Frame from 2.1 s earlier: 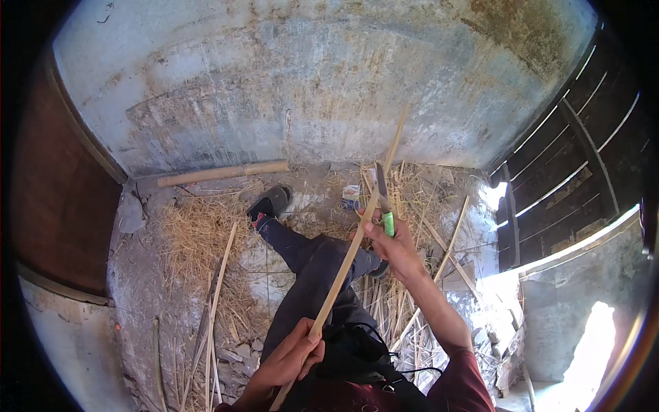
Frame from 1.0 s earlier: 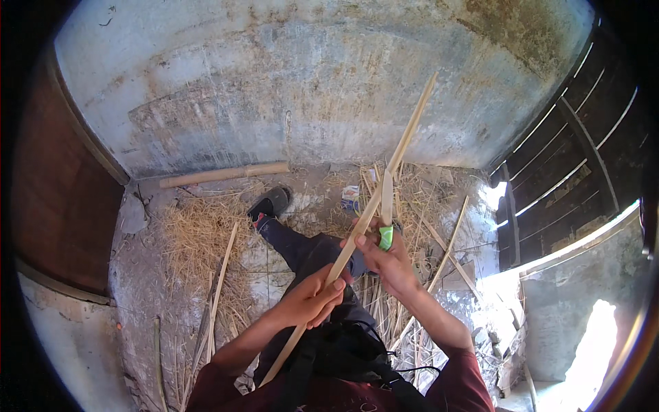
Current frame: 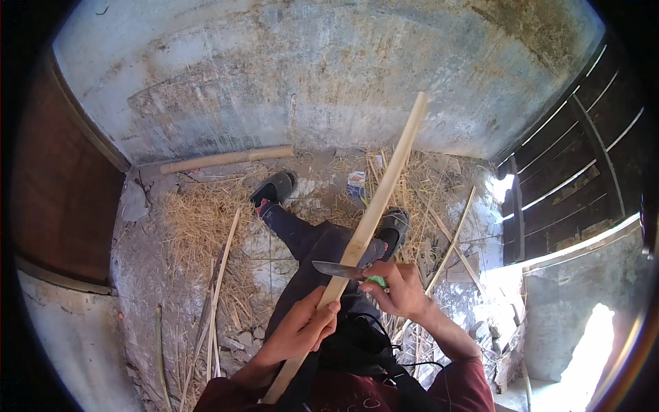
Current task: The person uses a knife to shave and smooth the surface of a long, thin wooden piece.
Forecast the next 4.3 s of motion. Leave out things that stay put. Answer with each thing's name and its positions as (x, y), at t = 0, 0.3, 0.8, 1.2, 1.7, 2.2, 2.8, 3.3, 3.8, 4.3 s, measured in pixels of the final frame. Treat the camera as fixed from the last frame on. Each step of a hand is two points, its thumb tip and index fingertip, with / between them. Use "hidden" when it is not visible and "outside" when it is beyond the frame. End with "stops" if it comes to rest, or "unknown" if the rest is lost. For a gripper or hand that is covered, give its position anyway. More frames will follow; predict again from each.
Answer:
knife with green handle: (352, 273) (352, 278) (354, 263) (348, 277) (353, 262) (356, 266) (346, 275) (359, 248) (345, 273) (345, 270)
left hand: (336, 304)/(338, 311) (334, 301)/(338, 310) (336, 307)/(339, 313) (338, 308)/(339, 314) (333, 305)/(340, 314) (330, 309)/(340, 316) (329, 311)/(337, 320) (330, 314)/(338, 322) (332, 313)/(335, 327) (331, 319)/(336, 325)
right hand: (365, 280)/(373, 266) (364, 289)/(373, 280) (363, 280)/(369, 275) (366, 287)/(369, 285) (363, 286)/(368, 279) (358, 285)/(367, 282) (358, 289)/(365, 284) (361, 275)/(370, 271) (368, 275)/(369, 274) (367, 281)/(369, 278)

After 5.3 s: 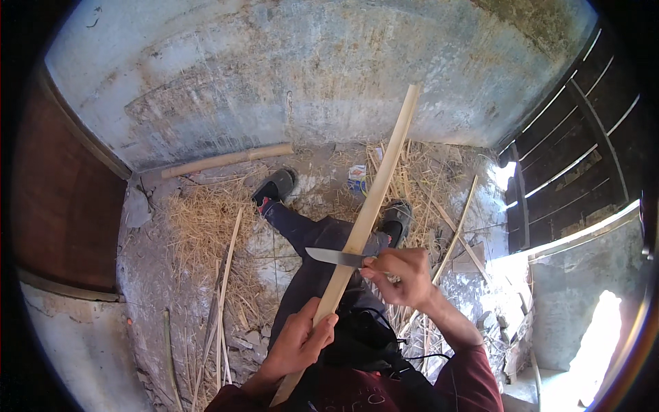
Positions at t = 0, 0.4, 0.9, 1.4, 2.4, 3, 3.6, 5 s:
knife with green handle: (350, 260) (350, 262) (359, 243) (357, 244) (355, 272) (357, 253) (350, 256) (358, 253)
right hand: (362, 277)/(369, 273) (364, 275)/(371, 268) (369, 263)/(376, 258) (371, 255)/(378, 247) (365, 278)/(375, 262) (365, 267)/(380, 255) (357, 269)/(376, 257) (364, 266)/(378, 258)

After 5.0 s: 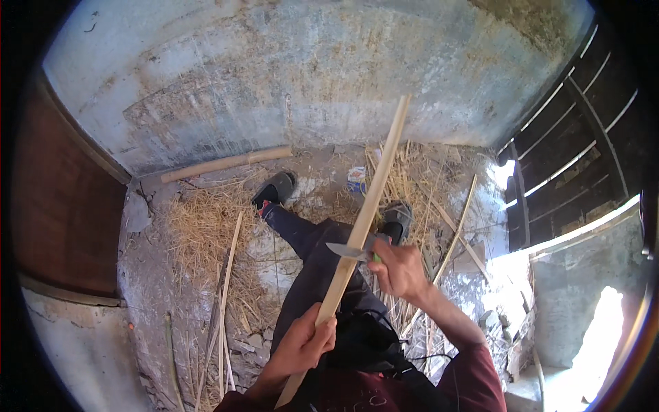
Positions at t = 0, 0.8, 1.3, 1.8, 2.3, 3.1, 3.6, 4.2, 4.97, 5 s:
knife with green handle: (358, 254) (350, 263) (347, 267) (350, 251) (358, 275) (353, 298) (353, 298) (350, 250) (347, 251) (346, 255)
right hand: (365, 268)/(378, 259) (360, 267)/(376, 256) (360, 268)/(377, 257) (359, 264)/(374, 253) (368, 283)/(379, 265) (361, 284)/(372, 266) (359, 283)/(376, 265) (356, 270)/(374, 256) stops

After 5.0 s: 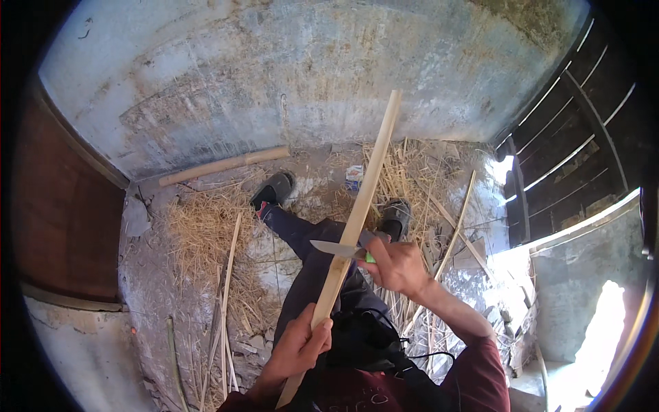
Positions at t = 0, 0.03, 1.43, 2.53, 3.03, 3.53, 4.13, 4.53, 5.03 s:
long thin bamboo strip: (353, 228) (355, 228) (352, 230) (354, 229) (361, 227) (358, 227) (359, 226) (355, 226) (371, 230)
knife with green handle: (347, 251) (346, 256) (348, 246) (355, 252) (350, 263) (343, 265) (352, 261) (350, 255) (412, 196)
right hand: (354, 265)/(373, 252) (354, 270)/(373, 256) (364, 257)/(370, 250) (367, 263)/(372, 254) (366, 269)/(373, 259) (360, 270)/(367, 260) (368, 270)/(373, 259) (364, 257)/(371, 250) (405, 204)/(409, 202)

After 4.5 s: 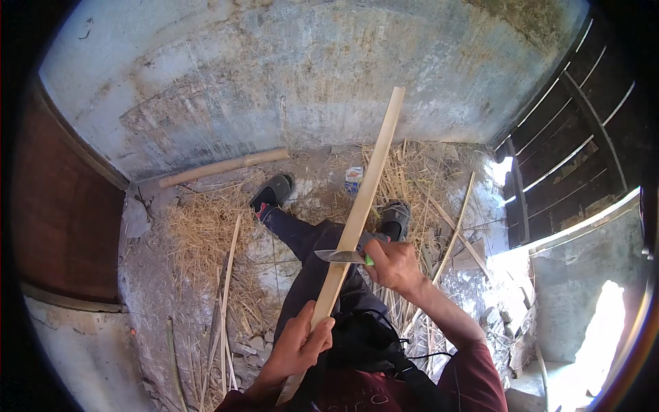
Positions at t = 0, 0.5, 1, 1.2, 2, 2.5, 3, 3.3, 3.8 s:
long thin bamboo strip: (353, 228) (369, 232) (368, 235) (368, 238) (356, 232) (360, 231) (354, 230) (355, 231) (361, 234)
knife with green handle: (348, 256) (410, 197) (390, 205) (389, 207) (385, 250) (356, 272) (354, 279) (353, 268) (354, 273)
left hand: (331, 321)/(326, 323) (336, 327)/(339, 327) (328, 314)/(336, 330) (324, 312)/(342, 333) (333, 295)/(342, 308) (339, 305)/(344, 301) (336, 301)/(348, 291) (336, 303)/(348, 295) (340, 308)/(351, 302)
right hand: (362, 259)/(369, 252) (403, 205)/(406, 204) (380, 222)/(360, 228) (379, 224)/(365, 237) (389, 260)/(401, 243) (363, 285)/(375, 267) (363, 285)/(367, 273) (364, 278)/(367, 266) (359, 281)/(359, 264)

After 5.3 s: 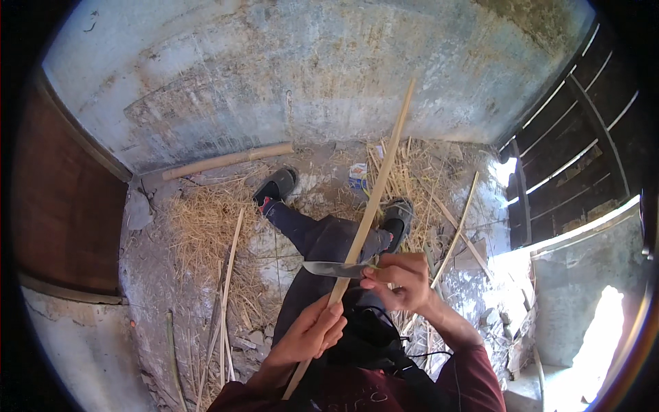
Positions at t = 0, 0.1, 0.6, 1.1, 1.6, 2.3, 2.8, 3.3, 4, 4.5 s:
knife with green handle: (349, 271) (349, 273) (349, 277) (348, 274) (350, 276) (352, 271) (348, 277) (348, 293) (346, 294) (344, 303)
left hand: (337, 307)/(349, 315) (337, 307)/(349, 315) (337, 310)/(347, 320) (338, 313)/(351, 318) (339, 311)/(352, 319) (336, 314)/(347, 317) (340, 313)/(350, 304) (339, 315)/(349, 300) (339, 315)/(352, 308) (338, 317)/(347, 301)
right hand: (361, 288)/(370, 279) (362, 287)/(371, 279) (361, 289)/(370, 281) (362, 289)/(369, 280) (363, 290)/(371, 281) (364, 283)/(374, 277) (362, 291)/(371, 283) (363, 296)/(372, 291) (365, 301)/(372, 292) (362, 306)/(370, 298)

